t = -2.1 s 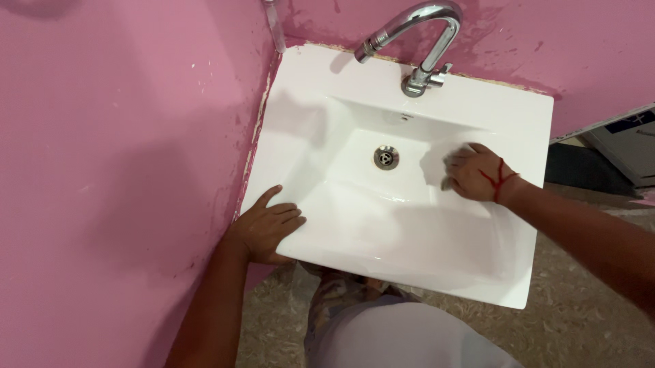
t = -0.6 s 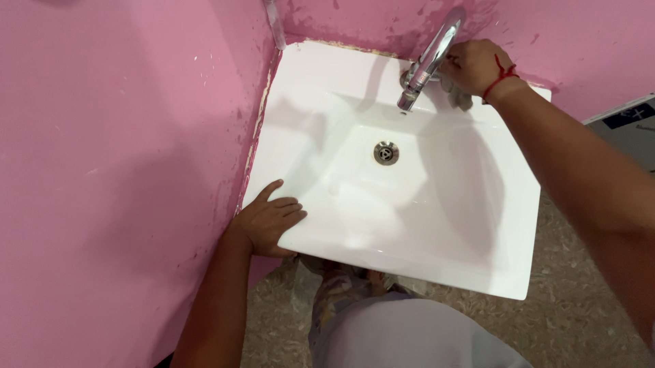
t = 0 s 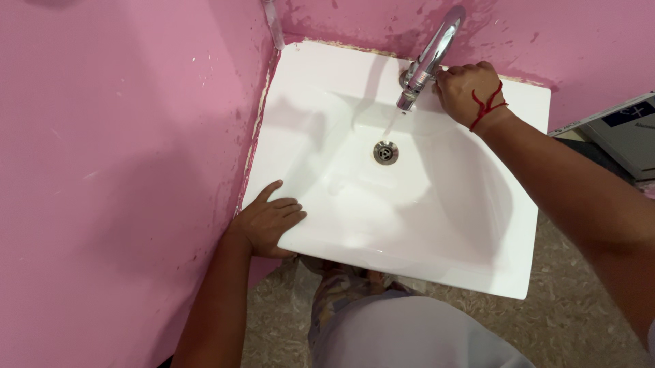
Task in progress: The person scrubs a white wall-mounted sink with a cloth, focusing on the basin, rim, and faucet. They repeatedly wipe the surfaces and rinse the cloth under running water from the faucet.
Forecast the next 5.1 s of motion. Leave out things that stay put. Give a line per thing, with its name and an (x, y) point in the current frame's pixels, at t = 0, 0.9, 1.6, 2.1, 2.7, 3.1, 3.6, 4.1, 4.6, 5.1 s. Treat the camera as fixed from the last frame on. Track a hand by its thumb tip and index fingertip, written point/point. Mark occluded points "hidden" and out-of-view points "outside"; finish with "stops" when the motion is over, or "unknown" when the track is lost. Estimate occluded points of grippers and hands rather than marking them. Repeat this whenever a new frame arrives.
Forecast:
grey-green cleaning cloth: hidden hidden (462, 90) (542, 120) (493, 161) (474, 109) (491, 165) (432, 136) (426, 196) (449, 176)
left hand: (293, 255)/(302, 211) (293, 255)/(301, 210) (293, 256)/(302, 212) (292, 256)/(302, 210) (289, 255)/(300, 209) (290, 259)/(303, 211) (291, 259)/(301, 212) (290, 258)/(299, 212) (291, 257)/(300, 211) (376, 223)/(368, 198)
right hand: (438, 86)/(446, 83) (440, 87)/(446, 83) (447, 64)/(455, 61) (558, 108)/(551, 115) (467, 178)/(492, 142) (449, 131)/(472, 88) (471, 207)/(476, 170) (429, 158)/(420, 143) (433, 203)/(432, 188) (473, 177)/(470, 157)

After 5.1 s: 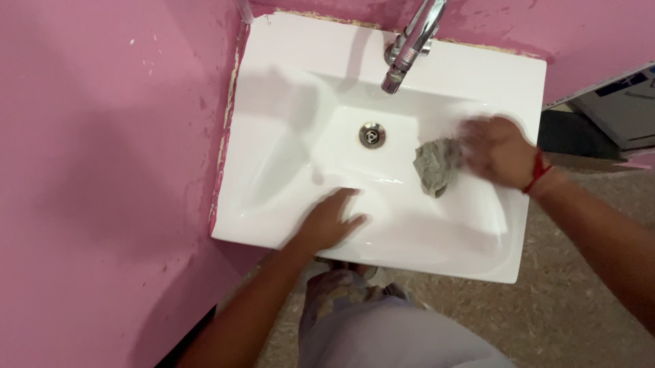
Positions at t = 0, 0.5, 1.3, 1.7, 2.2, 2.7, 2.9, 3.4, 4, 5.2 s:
grey-green cleaning cloth: (438, 165) (435, 150) (431, 131) (424, 125) (431, 123) (428, 127) (433, 128) (422, 127) (440, 119) (419, 126)
left hand: (363, 220)/(354, 192) (440, 169)/(430, 150) (435, 144)/(432, 141) (422, 132)/(420, 131) (432, 134)/(428, 134) (427, 134)/(425, 136) (433, 138)/(431, 141) (420, 132)/(418, 134) (440, 119)/(439, 122) (423, 125)/(421, 126)
right hand: (463, 165)/(459, 144) (463, 120)/(489, 80) stops

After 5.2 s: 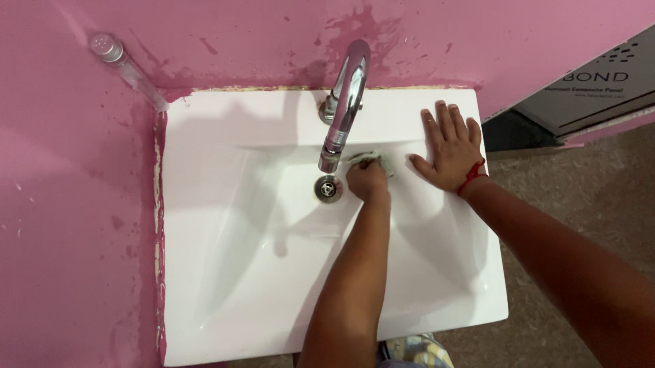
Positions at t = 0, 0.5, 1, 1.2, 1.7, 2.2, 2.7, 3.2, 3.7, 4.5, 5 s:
grey-green cleaning cloth: (369, 162) (388, 158) (362, 162) (378, 156) (365, 162) (383, 155) (364, 162) (363, 164) (383, 167) (396, 196) (373, 163)
left hand: (373, 158)/(372, 159) (386, 153)/(386, 155) (366, 163)/(366, 161) (382, 154)/(382, 156) (370, 162)/(370, 161) (385, 154)/(384, 155) (373, 159)/(372, 161) (367, 161)/(368, 160) (391, 174)/(390, 174) (393, 199)/(391, 199) (375, 166)/(374, 167)

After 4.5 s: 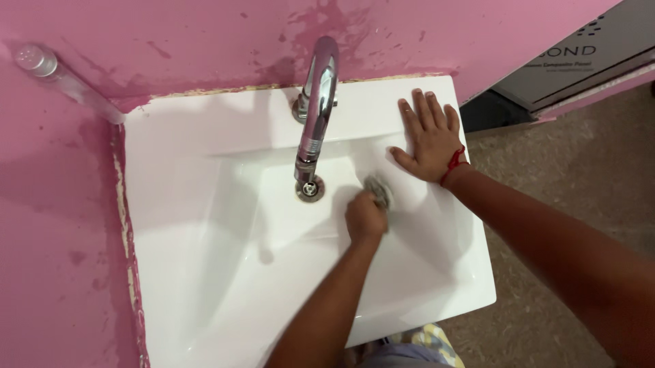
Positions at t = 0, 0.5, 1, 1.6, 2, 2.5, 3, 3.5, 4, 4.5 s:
grey-green cleaning cloth: (379, 192) (352, 160) (376, 200) (377, 206) (356, 158) (356, 167) (381, 153) (354, 161) (363, 181) (397, 237)
left hand: (375, 196)/(373, 196) (354, 163)/(353, 164) (378, 201)/(373, 203) (380, 208)/(378, 211) (357, 159)/(357, 161) (359, 173)/(356, 175) (385, 164)/(383, 164) (356, 165)/(354, 163) (371, 186)/(367, 190) (397, 229)/(391, 230)

